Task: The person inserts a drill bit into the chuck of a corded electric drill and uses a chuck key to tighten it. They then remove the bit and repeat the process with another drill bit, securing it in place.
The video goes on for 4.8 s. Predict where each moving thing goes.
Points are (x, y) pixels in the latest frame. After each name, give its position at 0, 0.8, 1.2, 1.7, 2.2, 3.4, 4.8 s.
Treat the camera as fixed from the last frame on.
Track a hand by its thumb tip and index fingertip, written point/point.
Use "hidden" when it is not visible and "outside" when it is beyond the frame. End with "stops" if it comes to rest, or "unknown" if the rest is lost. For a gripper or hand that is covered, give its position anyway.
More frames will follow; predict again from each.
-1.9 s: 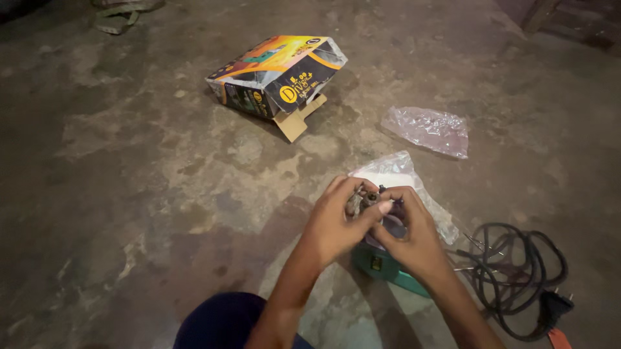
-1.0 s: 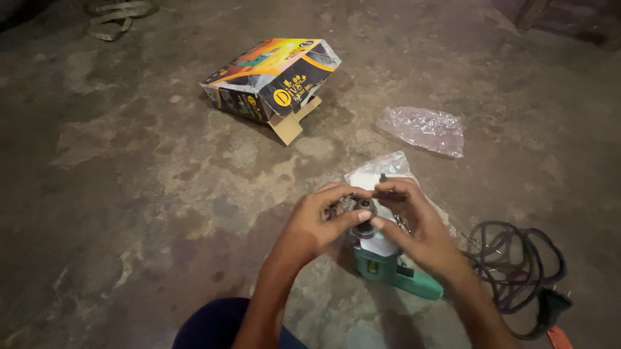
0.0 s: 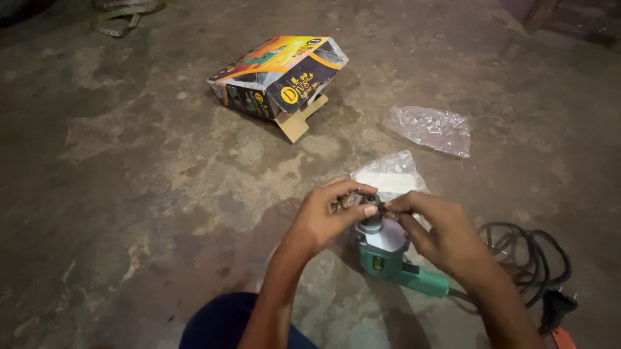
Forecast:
black T-handle chuck key: (387, 207) (398, 204) (392, 209) (398, 204) (400, 205) (398, 208) (395, 208)
right hand: (400, 218)/(394, 208) (396, 213)/(392, 212) (406, 228)/(395, 221) (399, 210)/(397, 204) (399, 209)/(395, 208) (402, 219)/(399, 214) (397, 218)/(399, 214)

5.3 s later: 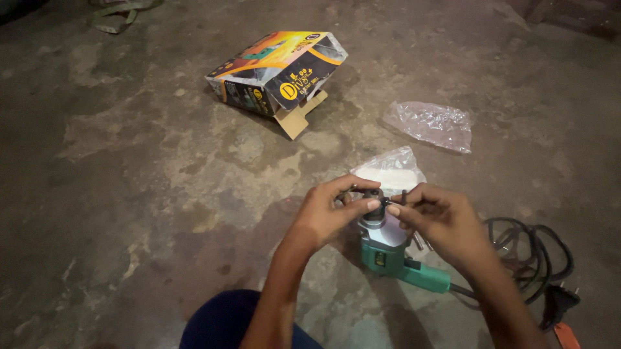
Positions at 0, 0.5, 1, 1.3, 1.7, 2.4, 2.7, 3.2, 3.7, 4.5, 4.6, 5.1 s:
right hand: (394, 214)/(398, 216) (402, 214)/(396, 205) (407, 216)/(397, 189) (418, 191)/(403, 209) (396, 210)/(391, 217) (400, 223)/(393, 206) (402, 222)/(396, 208) (406, 214)/(401, 206) (406, 213)/(401, 203) (404, 214)/(398, 200) stops

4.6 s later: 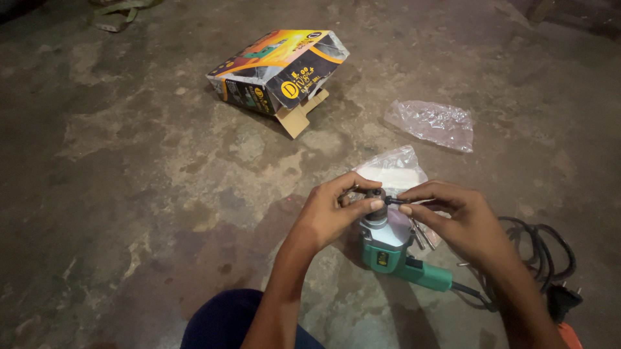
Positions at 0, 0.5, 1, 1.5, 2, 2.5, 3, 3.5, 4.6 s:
right hand: (406, 213)/(399, 200) (405, 213)/(399, 199) (405, 216)/(397, 201) (424, 194)/(424, 201) (410, 198)/(404, 214) (409, 195)/(410, 216) (408, 198)/(406, 214) (404, 210)/(403, 193) (424, 202)/(417, 177)

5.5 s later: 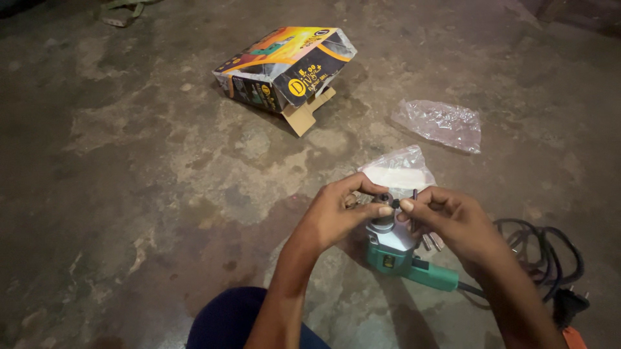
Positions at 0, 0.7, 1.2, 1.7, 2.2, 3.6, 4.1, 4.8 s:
metal twist drill bit: hidden hidden (352, 159) (357, 157) (370, 168) (384, 171) stops
left hand: (386, 213)/(386, 196) (380, 205)/(380, 188) (336, 142)/(365, 131) (345, 143)/(377, 139) (364, 145)/(391, 149) (388, 174)/(393, 173) (390, 178)/(394, 177) (387, 179)/(396, 177)
right hand: (406, 207)/(406, 218) (407, 210)/(408, 217) (403, 210)/(409, 221) (401, 211)/(409, 222) (401, 212)/(407, 222) (405, 207)/(406, 215) (412, 200)/(422, 176) (409, 211)/(399, 196)

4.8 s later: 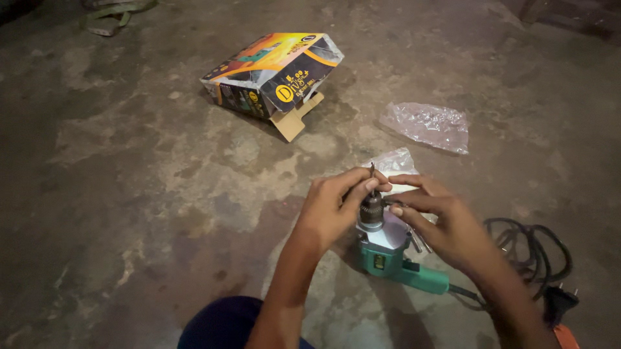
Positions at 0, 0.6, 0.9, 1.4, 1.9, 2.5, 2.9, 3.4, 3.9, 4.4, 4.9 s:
left hand: (373, 183)/(382, 180) (372, 182)/(379, 180) (372, 182)/(380, 180) (372, 183)/(378, 182) (371, 184)/(378, 182) (370, 184)/(374, 181) (370, 185)/(376, 182) (380, 198)/(379, 173) (375, 217)/(383, 197) (375, 211)/(384, 191) (374, 207)/(379, 180)
right hand: (396, 214)/(386, 199) (395, 201)/(406, 176) (404, 199)/(396, 190) (399, 212)/(399, 202) (398, 188)/(394, 231) (394, 221)/(391, 189) (392, 198)/(394, 224) (406, 190)/(390, 214) (401, 184)/(399, 228) (402, 181)/(391, 221) (397, 222)/(394, 182)

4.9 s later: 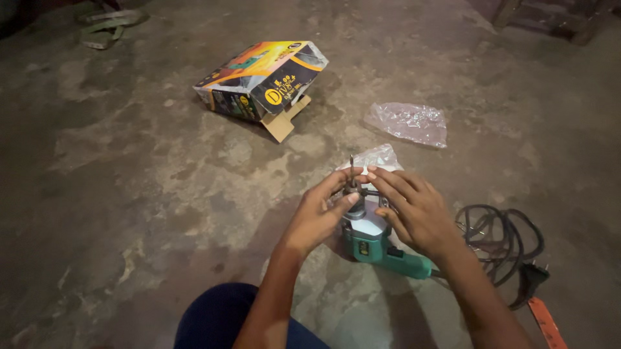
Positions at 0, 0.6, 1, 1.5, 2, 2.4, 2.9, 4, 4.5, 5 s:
black T-handle chuck key: (375, 194) (371, 199) (370, 199) (369, 199) (374, 202) (371, 201) (400, 192) (382, 194) (380, 193) (382, 184)
metal twist drill bit: (352, 169) (353, 175) (350, 179) (352, 177) (356, 182) (351, 180) (353, 178) (353, 180) (352, 178) (349, 184)
left hand: (356, 198)/(361, 174) (354, 203)/(362, 179) (352, 205)/(362, 180) (354, 203)/(362, 182) (359, 206)/(365, 190) (363, 209)/(362, 186) (354, 206)/(364, 188) (366, 210)/(352, 195) (377, 206)/(345, 191) (362, 203)/(369, 189)
right hand: (377, 211)/(372, 174) (370, 206)/(376, 200) (369, 206)/(378, 205) (372, 197)/(375, 209) (379, 195)/(379, 213) (375, 199)/(378, 210) (413, 184)/(392, 196) (385, 195)/(374, 205) (383, 194)/(373, 206) (385, 189)/(376, 196)

